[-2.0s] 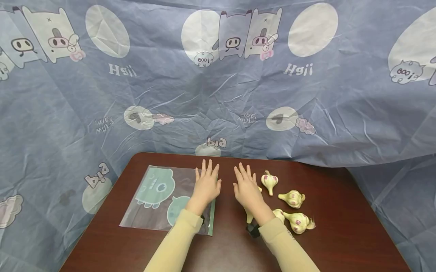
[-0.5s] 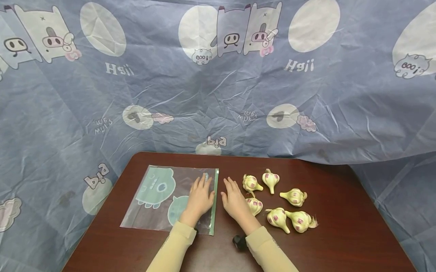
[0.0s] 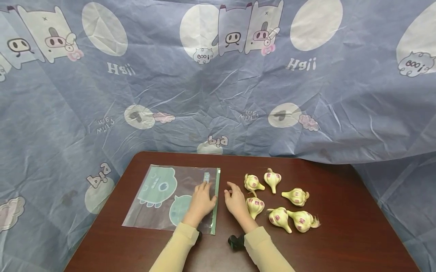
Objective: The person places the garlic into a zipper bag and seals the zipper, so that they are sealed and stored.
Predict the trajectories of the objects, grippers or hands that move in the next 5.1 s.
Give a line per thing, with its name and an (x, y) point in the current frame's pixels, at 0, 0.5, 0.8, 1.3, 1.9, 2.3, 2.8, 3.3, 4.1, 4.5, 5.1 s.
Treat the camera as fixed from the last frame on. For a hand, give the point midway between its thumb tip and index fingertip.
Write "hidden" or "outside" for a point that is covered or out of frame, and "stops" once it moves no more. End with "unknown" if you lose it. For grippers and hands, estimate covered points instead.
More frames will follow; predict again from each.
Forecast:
left hand: (219, 190) (222, 195) (217, 193) (215, 194) (209, 194) (205, 188) (203, 185) (195, 179) (202, 184) (202, 184) (196, 181)
right hand: (231, 186) (230, 187) (228, 187) (218, 189) (216, 198) (216, 202) (220, 203) (221, 202) (217, 196) (212, 198) (222, 209)

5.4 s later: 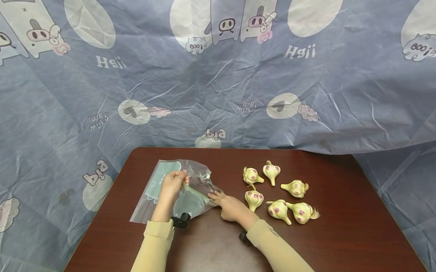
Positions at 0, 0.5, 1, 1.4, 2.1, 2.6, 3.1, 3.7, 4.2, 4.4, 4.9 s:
garlic bulb: (302, 212) (302, 212) (302, 212) (302, 212) (302, 212) (302, 212) (302, 212) (303, 211) (306, 211) (308, 210) (295, 194)
left hand: (192, 174) (193, 174) (199, 177) (201, 178) stops
right hand: (221, 204) (220, 205) (220, 200) (219, 196) (226, 190) (255, 183) (303, 189) (306, 205) (308, 209) (310, 208) (298, 192)

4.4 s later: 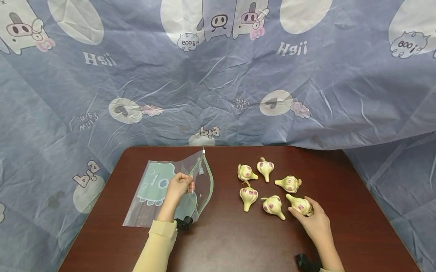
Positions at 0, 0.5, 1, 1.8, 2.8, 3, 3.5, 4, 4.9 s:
garlic bulb: (301, 206) (288, 190) (243, 174) (209, 180) (207, 190) (207, 190) (208, 191) (210, 194) (211, 197)
left hand: (197, 179) (196, 179) (197, 179) (197, 180) (198, 177) (200, 176) (201, 178) (203, 180) (206, 182)
right hand: (303, 203) (292, 188) (245, 174) (210, 179) (210, 189) (209, 191) (209, 190) (213, 186) (275, 183)

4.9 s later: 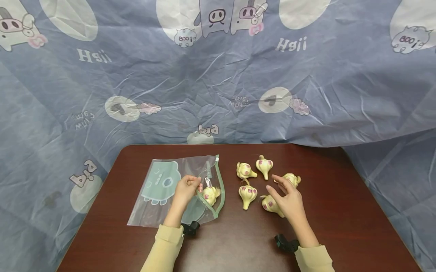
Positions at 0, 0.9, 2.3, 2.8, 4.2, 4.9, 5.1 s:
garlic bulb: (271, 204) (272, 203) (267, 192) (240, 181) (209, 186) (204, 188) (204, 188)
right hand: (275, 182) (274, 196) (269, 188) (242, 177) (212, 184) (214, 182) (223, 178)

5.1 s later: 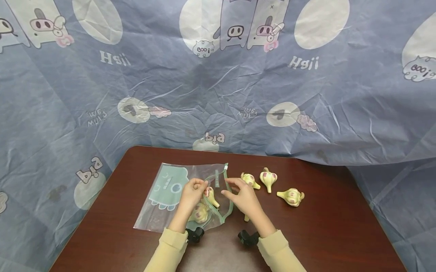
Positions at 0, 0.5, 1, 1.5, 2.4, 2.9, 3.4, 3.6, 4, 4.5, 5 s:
garlic bulb: (247, 215) (247, 215) (247, 215) (250, 205) (245, 194) (228, 190) (220, 198) (219, 199) (215, 201) stops
right hand: (229, 186) (257, 182) (260, 195) (255, 202) (249, 193) (231, 189) (223, 197) (222, 198) (218, 200) (220, 197) (242, 187)

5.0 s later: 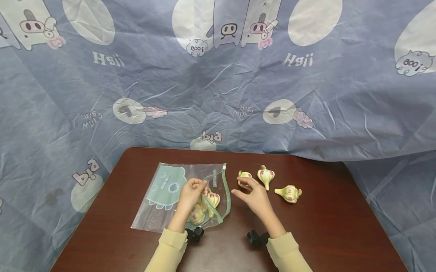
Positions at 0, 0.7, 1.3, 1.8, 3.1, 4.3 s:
garlic bulb: (290, 193) (290, 193) (290, 193) (291, 193) (264, 188) (225, 200)
right hand: (240, 185) (280, 178) (293, 182) (294, 188) (264, 184) (224, 199)

